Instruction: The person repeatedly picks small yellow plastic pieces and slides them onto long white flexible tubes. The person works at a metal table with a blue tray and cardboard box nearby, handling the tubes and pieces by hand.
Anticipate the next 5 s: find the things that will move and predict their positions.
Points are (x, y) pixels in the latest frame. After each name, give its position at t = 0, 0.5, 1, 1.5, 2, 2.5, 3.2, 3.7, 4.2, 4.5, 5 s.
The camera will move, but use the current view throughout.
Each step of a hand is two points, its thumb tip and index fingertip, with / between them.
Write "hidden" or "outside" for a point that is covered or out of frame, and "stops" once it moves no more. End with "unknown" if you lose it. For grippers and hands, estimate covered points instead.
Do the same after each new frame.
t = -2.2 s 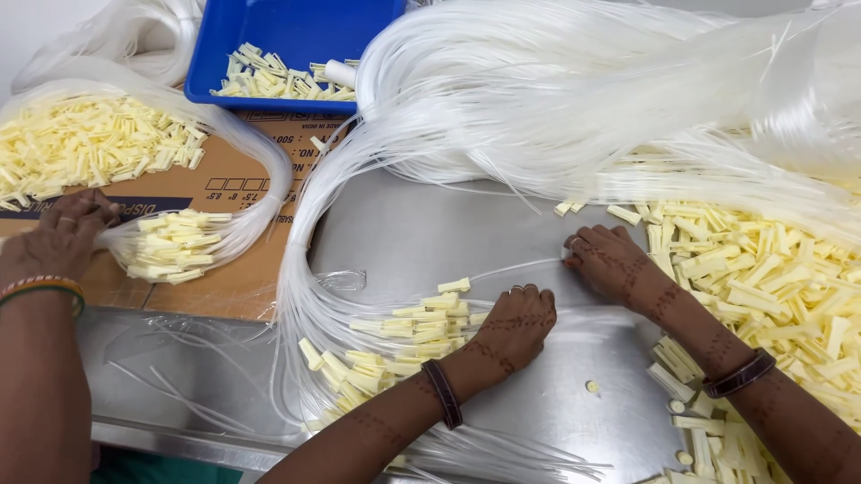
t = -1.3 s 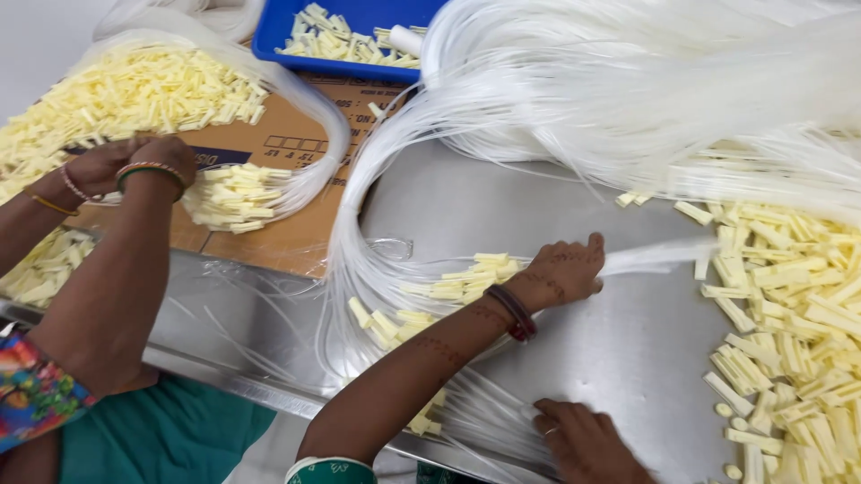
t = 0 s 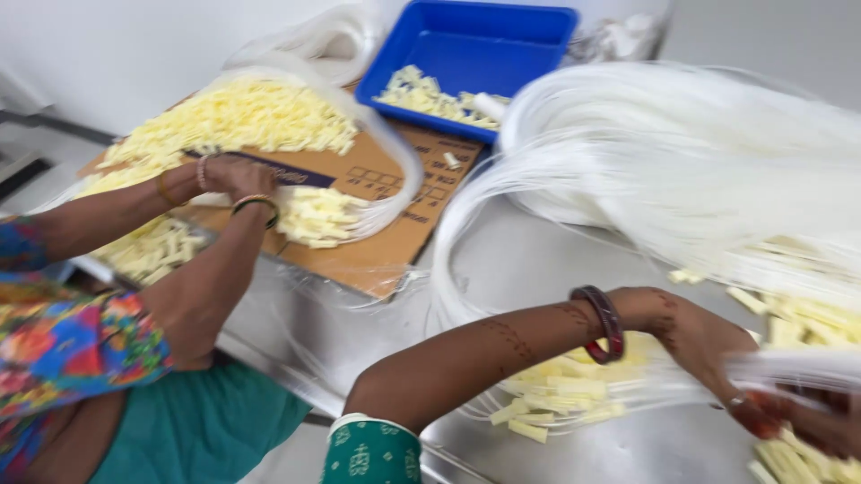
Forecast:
bundle of white tubes with yellow end pieces: (592, 376) (691, 264) (679, 242) (692, 248) (627, 228) (502, 210) (478, 206) (536, 164) (604, 183) (605, 241) (566, 176)
left hand: (753, 425)/(730, 410) outside/(816, 168) outside (848, 147)/(826, 133) (789, 71)/(747, 60) outside/(523, 27) outside outside outside (835, 219)/(753, 76) outside

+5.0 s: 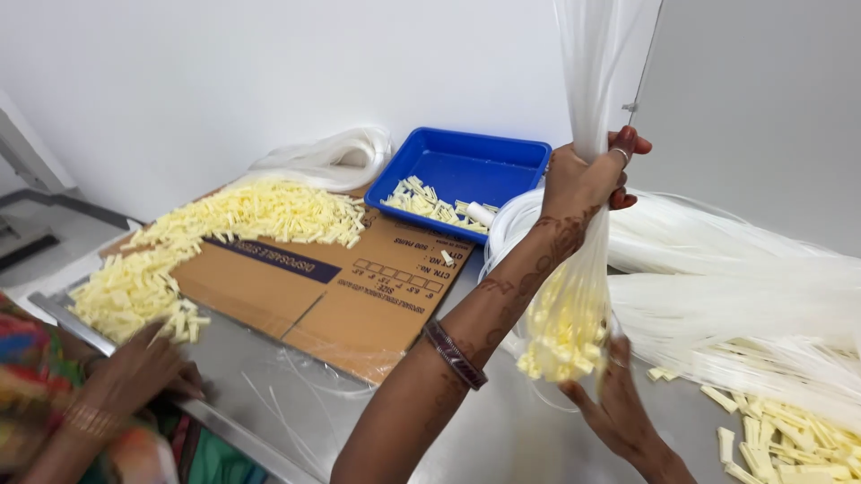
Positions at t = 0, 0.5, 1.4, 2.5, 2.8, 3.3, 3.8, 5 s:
bundle of white tubes with yellow end pieces: (572, 289) (569, 309) (669, 318) (628, 306) (631, 315) (606, 337) (600, 369) hidden
left hand: (635, 126)/(646, 155) (619, 161)/(629, 188) (768, 205)/(749, 216) (716, 167)/(690, 195) outside/(817, 262) (618, 323)/(612, 294) (609, 357)/(605, 337) (534, 432)/(556, 415)
right hand: (578, 365)/(624, 319) (624, 327)/(611, 330) (555, 403)/(573, 349) (579, 381)/(680, 342) (635, 316)/(674, 291) (701, 281)/(661, 285) (708, 305)/(674, 306) unknown

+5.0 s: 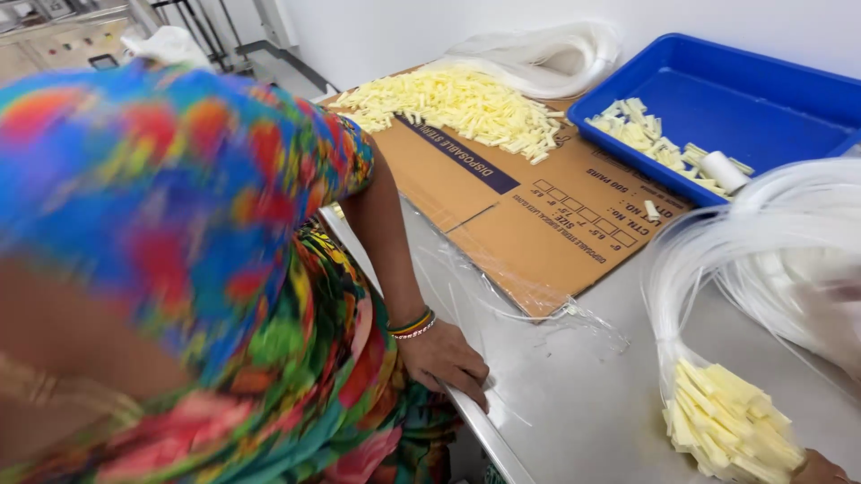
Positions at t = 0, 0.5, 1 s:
left hand: (668, 441)/(707, 437) (437, 395)/(477, 413) (441, 394)/(473, 404)

